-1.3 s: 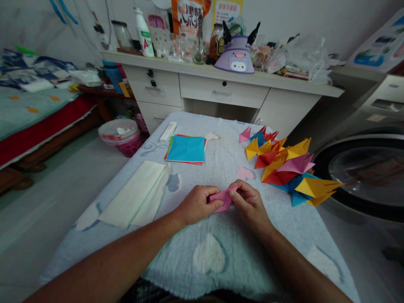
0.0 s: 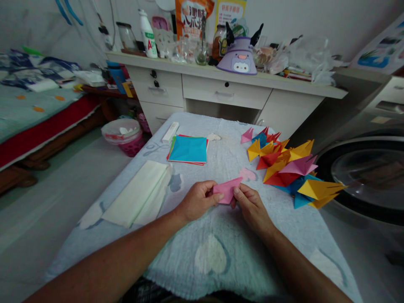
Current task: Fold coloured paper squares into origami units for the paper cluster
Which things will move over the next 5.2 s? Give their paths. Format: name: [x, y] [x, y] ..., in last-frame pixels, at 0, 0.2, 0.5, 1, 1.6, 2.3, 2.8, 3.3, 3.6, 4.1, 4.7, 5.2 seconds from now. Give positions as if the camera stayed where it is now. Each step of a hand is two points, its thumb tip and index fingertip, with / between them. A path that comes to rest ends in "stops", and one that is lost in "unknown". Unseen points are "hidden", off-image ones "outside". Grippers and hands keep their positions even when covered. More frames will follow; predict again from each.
pink origami paper: [227, 191] [224, 186] [221, 189] [219, 192] [220, 203] [218, 204] [218, 200] [217, 203] [218, 202] [218, 202] [218, 200] [210, 198]
left hand: [225, 196]/[219, 199] [220, 186]/[219, 188] [220, 188]/[213, 174] [213, 182]/[215, 180] [216, 192]/[220, 191] [212, 199]/[215, 196] [212, 194]/[208, 193] [212, 195]/[217, 196] [212, 195]/[216, 196] [211, 196]/[216, 198] [212, 196]/[215, 197] [215, 189]/[213, 191]
right hand: [233, 189]/[231, 201] [230, 194]/[228, 197] [234, 191]/[235, 181] [228, 198]/[228, 195] [227, 198]/[221, 195] [223, 195]/[218, 198] [226, 195]/[219, 196] [223, 201]/[213, 197] [226, 198]/[221, 199] [223, 197]/[225, 196] [224, 196]/[223, 195] [224, 202]/[217, 187]

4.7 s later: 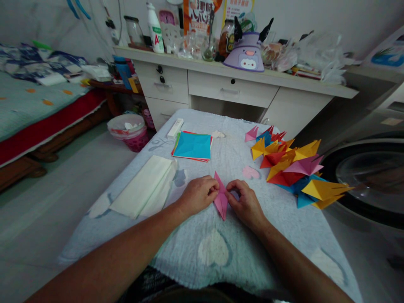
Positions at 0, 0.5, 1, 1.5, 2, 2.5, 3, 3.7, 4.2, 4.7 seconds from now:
pink origami paper: [221, 197] [213, 194] [221, 188] [223, 192] [222, 193] [220, 200] stops
left hand: [215, 193]/[218, 194] [219, 186]/[216, 188] [220, 184]/[214, 182] [219, 184]/[220, 182] [217, 185]/[221, 186] [210, 196]/[220, 194] [215, 194]/[215, 195] [216, 192]/[222, 195] [213, 194]/[223, 195] [210, 200]/[224, 195]
right hand: [227, 192]/[227, 192] [227, 199]/[221, 184] [232, 188]/[233, 177] [232, 187]/[230, 188] [229, 194]/[225, 187] [231, 204]/[222, 194] [227, 196]/[224, 196] [231, 199]/[217, 197] [238, 203]/[223, 201] [232, 201]/[224, 194]

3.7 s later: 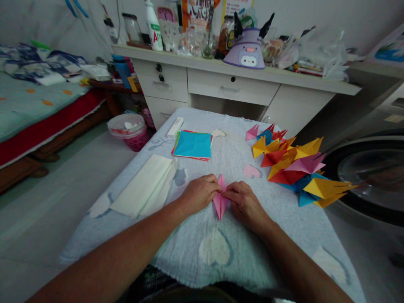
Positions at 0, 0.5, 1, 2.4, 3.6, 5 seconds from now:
pink origami paper: [220, 199] [221, 199] [222, 198] [228, 187] [226, 185] [231, 185]
left hand: [217, 191]/[223, 194] [214, 193]/[224, 194] [211, 199]/[224, 193] [228, 193]/[225, 193] [225, 190]/[220, 193] [225, 188]/[231, 187]
right hand: [231, 198]/[218, 196] [239, 202]/[224, 200] [233, 200]/[225, 193] [236, 190]/[236, 199] [231, 190]/[232, 188] [234, 188]/[230, 188]

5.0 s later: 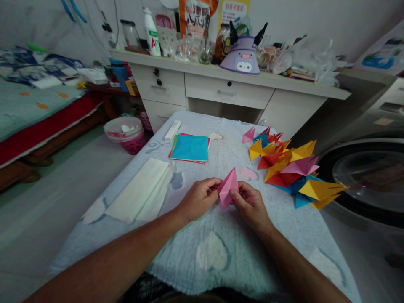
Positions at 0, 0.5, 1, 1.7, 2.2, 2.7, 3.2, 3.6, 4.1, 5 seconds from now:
pink origami paper: [228, 188] [227, 190] [226, 189] [225, 194] [222, 198] [222, 202] [222, 203] [222, 204] [222, 204] [221, 199]
left hand: [222, 191]/[228, 190] [225, 197]/[225, 180] [226, 196]/[224, 189] [225, 191]/[224, 190] [216, 193]/[222, 187] [221, 200]/[224, 202] [221, 203]/[224, 204] [221, 202]/[220, 206] [223, 204]/[220, 207] [220, 197]/[217, 188]
right hand: [230, 191]/[227, 191] [230, 194]/[226, 194] [232, 195]/[225, 194] [228, 190]/[228, 187] [227, 193]/[228, 183] [226, 195]/[218, 191] [226, 198]/[220, 185] [227, 201]/[217, 190] [225, 197]/[219, 185] [225, 197]/[226, 184]

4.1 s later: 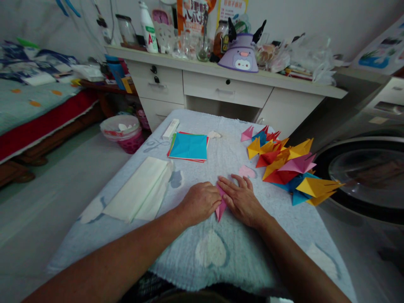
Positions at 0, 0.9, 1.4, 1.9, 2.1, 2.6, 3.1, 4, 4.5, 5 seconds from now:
pink origami paper: [221, 202] [220, 198] [220, 197] [221, 197] [221, 197] [224, 190] [224, 190] [227, 197] [228, 199] [229, 201]
left hand: [221, 202]/[219, 205] [218, 195]/[216, 186] [216, 194]/[214, 184] [216, 193]/[217, 188] [217, 191]/[219, 187] [222, 189]/[221, 177] [219, 189]/[225, 178] [222, 194]/[233, 185] [223, 195]/[236, 187] [221, 198]/[236, 188]
right hand: [223, 195]/[217, 183] [224, 195]/[225, 182] [226, 192]/[227, 187] [226, 192]/[227, 188] [227, 190]/[228, 187] [230, 188]/[230, 190] [230, 189]/[231, 182] [236, 184]/[235, 191] stops

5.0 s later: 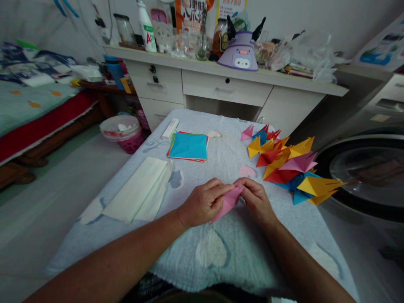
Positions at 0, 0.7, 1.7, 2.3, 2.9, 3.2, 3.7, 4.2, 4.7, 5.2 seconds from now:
left hand: [221, 197]/[236, 188] [221, 198]/[237, 187] [221, 202]/[236, 191] [222, 200]/[237, 196] [223, 200]/[234, 200] [222, 200]/[233, 202] [223, 199]/[234, 200] stops

